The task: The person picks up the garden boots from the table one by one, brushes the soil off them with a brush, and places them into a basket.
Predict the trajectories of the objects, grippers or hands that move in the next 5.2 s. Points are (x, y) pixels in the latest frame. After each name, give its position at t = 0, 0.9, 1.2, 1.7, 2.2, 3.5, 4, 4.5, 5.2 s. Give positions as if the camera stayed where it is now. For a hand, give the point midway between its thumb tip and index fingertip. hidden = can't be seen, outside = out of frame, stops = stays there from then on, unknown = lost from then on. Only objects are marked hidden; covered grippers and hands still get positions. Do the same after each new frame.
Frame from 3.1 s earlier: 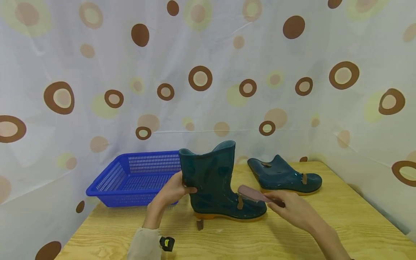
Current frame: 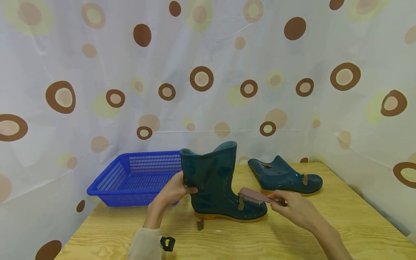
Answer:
pink scrubbing brush: (260, 196) (259, 197) (260, 198) (263, 198) (260, 192) (260, 195) (259, 201) (261, 206) (260, 199)

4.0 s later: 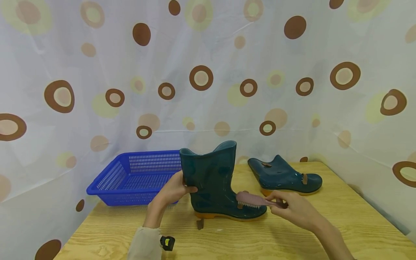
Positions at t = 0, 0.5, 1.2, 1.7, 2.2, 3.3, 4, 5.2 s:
pink scrubbing brush: (259, 201) (261, 205) (260, 198) (259, 208) (260, 194) (245, 158) stops
left hand: (203, 178) (203, 178) (203, 178) (203, 178) (203, 178) (202, 176) (194, 162) (200, 155)
right hand: (269, 200) (273, 204) (270, 199) (271, 205) (270, 194) (253, 162) stops

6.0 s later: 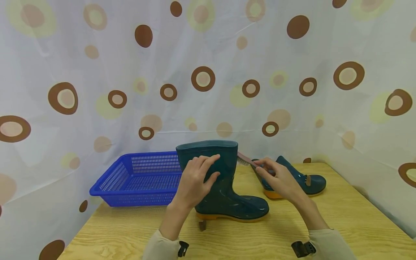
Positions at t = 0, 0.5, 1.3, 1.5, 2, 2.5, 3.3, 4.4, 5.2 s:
dark teal rubber boot: (216, 187) (216, 187) (217, 188) (216, 188) (216, 188) (217, 188) (225, 193) (228, 186) (227, 186)
pink scrubbing brush: (249, 161) (247, 163) (246, 168) (246, 168) (244, 169) (242, 171) (242, 172) (248, 167) (245, 176)
left hand: (224, 164) (234, 167) (237, 167) (237, 168) (236, 170) (233, 168) (232, 168) (219, 159) (213, 161)
right hand: (257, 166) (257, 170) (256, 174) (256, 175) (254, 176) (253, 178) (252, 178) (261, 171) (257, 176)

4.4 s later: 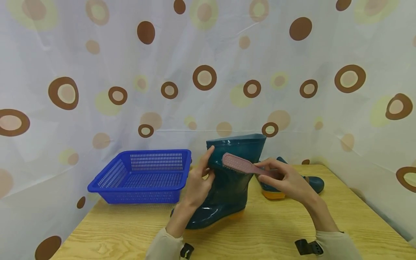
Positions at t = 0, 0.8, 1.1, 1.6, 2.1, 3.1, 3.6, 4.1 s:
pink scrubbing brush: (248, 167) (245, 176) (245, 176) (246, 178) (247, 173) (254, 162) (256, 159) (254, 165)
right hand: (261, 171) (257, 176) (257, 177) (260, 178) (259, 174) (267, 165) (268, 163) (266, 166)

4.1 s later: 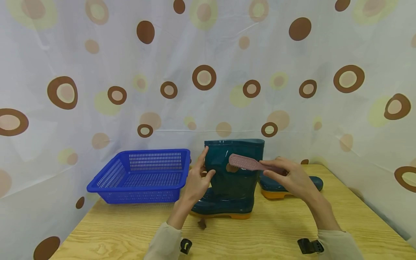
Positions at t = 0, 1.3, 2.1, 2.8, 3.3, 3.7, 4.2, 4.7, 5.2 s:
pink scrubbing brush: (254, 165) (253, 170) (252, 172) (252, 174) (252, 175) (252, 179) (252, 169) (251, 172) (251, 181)
right hand: (266, 166) (265, 171) (265, 173) (264, 174) (264, 176) (264, 178) (266, 171) (265, 173) (261, 180)

